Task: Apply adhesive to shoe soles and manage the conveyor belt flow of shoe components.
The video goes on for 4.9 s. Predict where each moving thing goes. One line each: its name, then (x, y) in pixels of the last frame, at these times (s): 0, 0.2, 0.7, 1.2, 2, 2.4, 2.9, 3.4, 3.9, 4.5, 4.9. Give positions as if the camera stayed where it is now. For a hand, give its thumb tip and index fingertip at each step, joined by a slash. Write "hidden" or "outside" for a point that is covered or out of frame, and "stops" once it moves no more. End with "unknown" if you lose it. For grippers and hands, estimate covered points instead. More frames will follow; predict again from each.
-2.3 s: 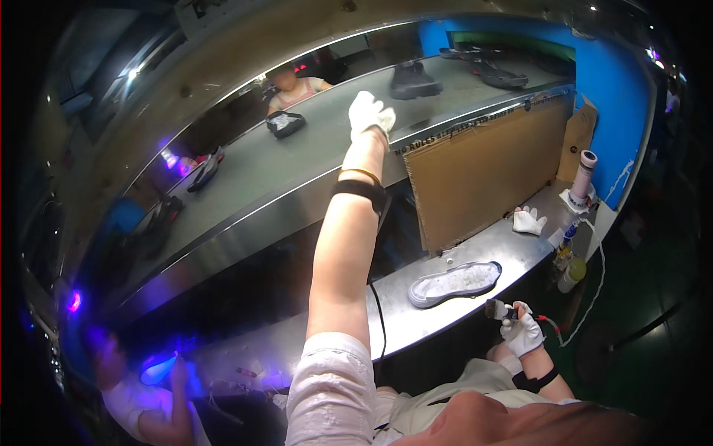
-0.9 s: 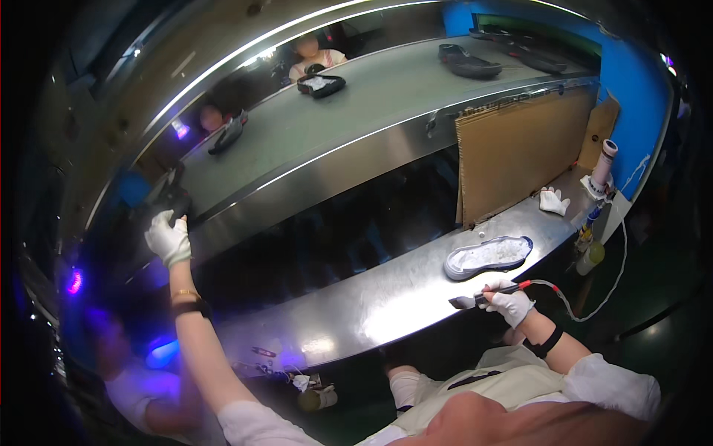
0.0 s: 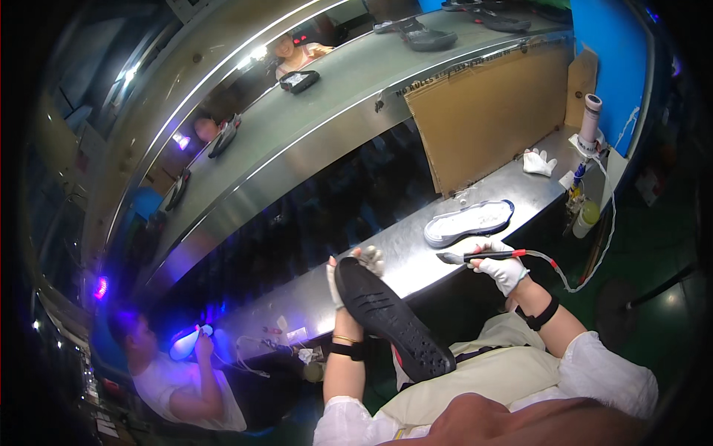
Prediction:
glue brush with red-taped handle and hose: (474, 258) (477, 262) (446, 244) (436, 245) (433, 269) (422, 282) (426, 304) (452, 294) (450, 299) (435, 318) (441, 306)
black shoe sole: (392, 318) (396, 312) (392, 299) (428, 295) (431, 301) (415, 294) (401, 289) (403, 299) (399, 295) (375, 270) (365, 270)
left hand: (324, 260)/(355, 254) (334, 284)/(376, 255) (336, 275)/(378, 251) (378, 291)/(405, 260) (375, 290)/(401, 270) (364, 280)/(396, 261) (350, 272)/(381, 251) (358, 306)/(396, 283) (373, 314)/(401, 295) (350, 298)/(386, 258) (339, 294)/(371, 251)
right hand: (474, 264)/(473, 254) (477, 266)/(478, 256) (438, 252)/(440, 244) (418, 251)/(422, 242) (419, 277)/(418, 267) (413, 287)/(410, 279) (415, 309)/(413, 301) (437, 301)/(437, 294) (433, 309)/(434, 305) (427, 320)/(426, 313) (430, 311)/(429, 306)

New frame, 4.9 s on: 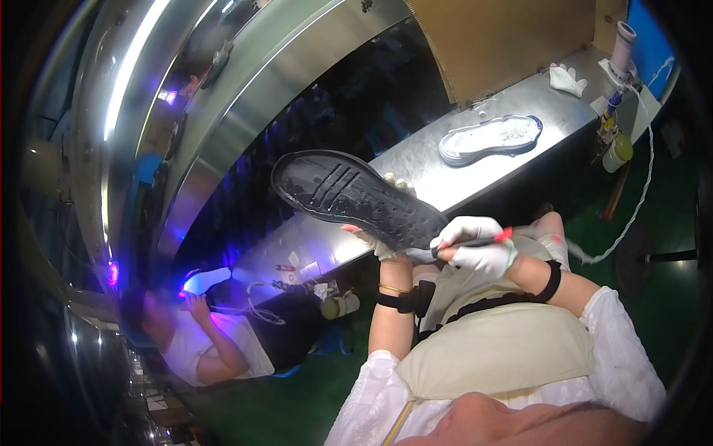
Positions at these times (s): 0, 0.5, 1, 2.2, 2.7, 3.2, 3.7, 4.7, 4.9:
glue brush with red-taped handle and hose: (459, 244) (468, 219) (474, 229) (481, 199) (474, 192) (475, 185) (478, 181) (449, 149) (448, 181)
black shoe sole: (362, 206) (356, 188) (386, 171) (412, 186) (399, 179) (379, 208) (440, 216) stops
left hand: (340, 231)/(374, 176) (335, 221)/(375, 166) (360, 200)/(414, 171) (395, 172)/(414, 169) (374, 182)/(393, 179) (366, 217)/(376, 198) (407, 218)/(441, 199) (409, 218)/(437, 196) (404, 217)/(432, 198)
right hand: (446, 250)/(444, 244) (459, 221)/(457, 220) (459, 246)/(462, 242) (464, 220)/(467, 216) (463, 210)/(461, 207) (461, 192)/(460, 183) (462, 185)/(464, 179) (427, 160)/(431, 152) (428, 190)/(427, 179)

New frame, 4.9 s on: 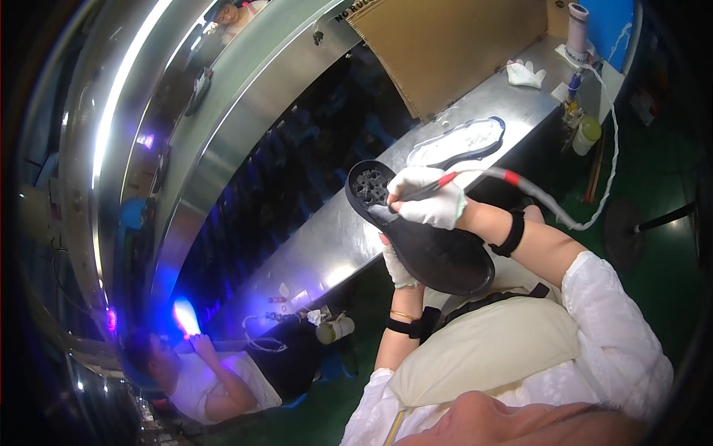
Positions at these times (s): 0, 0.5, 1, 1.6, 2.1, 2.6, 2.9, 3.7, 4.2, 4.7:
glue brush with red-taped handle and hose: (414, 195) (422, 214) (434, 246) (434, 206) (437, 225) (435, 214) (432, 251) (431, 251) (435, 231) (442, 227)
black shoe sole: (418, 232) (414, 232) (399, 230) (388, 226) (384, 219) (382, 208) (378, 202) (358, 192) (366, 183) (410, 186)
left hand: (379, 236)/(404, 213) (377, 231)/(401, 217) (365, 233)/(386, 209) (354, 247)/(380, 216) (354, 246)/(375, 213) (352, 248)/(383, 213) (354, 247)/(381, 208) (338, 243)/(365, 197) (329, 233)/(378, 187) (360, 210)/(391, 191)
right hand: (396, 206)/(394, 196) (413, 223)/(409, 217) (426, 254)/(421, 249) (420, 225)/(418, 217) (421, 242)/(419, 237) (422, 232)/(420, 223) (421, 256)/(422, 249) (417, 261)/(418, 258) (423, 244)/(422, 239) (429, 248)/(429, 239)

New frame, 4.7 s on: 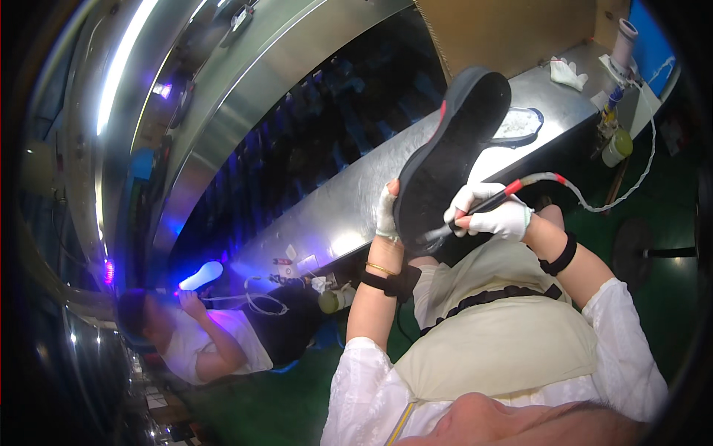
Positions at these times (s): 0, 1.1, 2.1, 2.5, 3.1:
glue brush with red-taped handle and hose: (474, 210) (490, 189) (499, 165) (493, 154) (466, 153)
black shoe sole: (446, 162) (446, 183) (428, 176) (425, 181) (433, 186)
left hand: (390, 178)/(424, 164) (405, 181)/(432, 176) (389, 196)/(433, 176) (386, 207)/(431, 182) (394, 221)/(439, 188)
right hand: (457, 228)/(458, 219) (486, 208)/(483, 202) (488, 174)/(488, 171) (478, 161)/(476, 155) (447, 156)/(445, 150)

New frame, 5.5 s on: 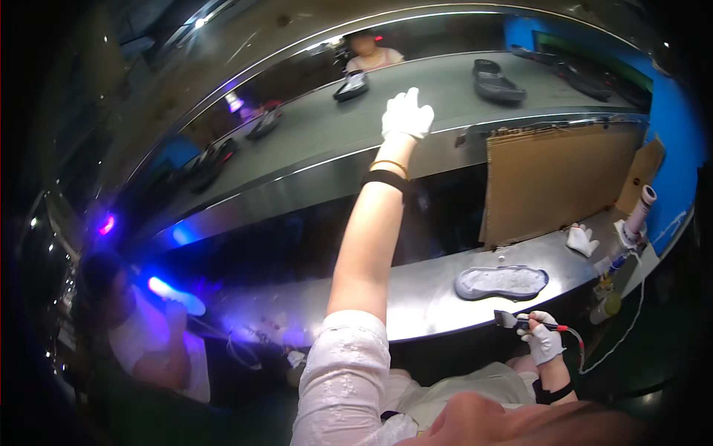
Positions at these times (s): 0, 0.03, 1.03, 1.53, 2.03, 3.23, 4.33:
glue brush with red-taped handle and hose: (526, 322) (525, 321) (479, 322) (483, 319) (487, 329) (495, 326) (476, 317)
black shoe sole: (212, 165) (212, 165) (201, 178) (170, 218) (361, 381) (384, 365) (439, 359)
left hand: (411, 108)/(401, 96) (405, 113)/(395, 98) (193, 201)/(191, 193) (128, 219)/(131, 212) (300, 280)/(328, 295) (336, 331)/(388, 314) (385, 338)/(416, 311)
right hand: (529, 319)/(529, 313) (531, 320)/(530, 313) (485, 318)/(484, 312) (490, 317)/(489, 311) (483, 335)/(486, 325) (486, 332)/(491, 324) (460, 323)/(461, 314)

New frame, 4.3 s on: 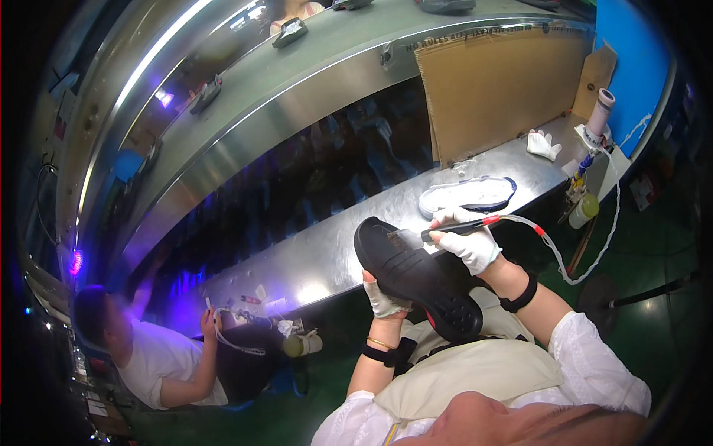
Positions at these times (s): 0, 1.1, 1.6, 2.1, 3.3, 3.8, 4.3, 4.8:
glue brush with red-taped handle and hose: (448, 230) (431, 223) (419, 240) (423, 257) (435, 290) (444, 292) (438, 293) (444, 279)
black shoe sole: (417, 279) (426, 277) (424, 277) (413, 280) (388, 281) (391, 275) (357, 254) (349, 245)
left hand: (358, 271)/(385, 238) (376, 267)/(399, 235) (366, 269)/(398, 237) (351, 267)/(395, 250) (331, 258)/(375, 230) (370, 282)/(407, 259) (333, 278)/(373, 235) (322, 271)/(361, 223)
right hand: (433, 238)/(431, 229) (413, 231)/(416, 220) (406, 245)/(406, 232) (410, 268)/(409, 258) (423, 299)/(420, 292) (431, 299)/(430, 294) (425, 298)/(425, 289) (429, 284)/(426, 280)

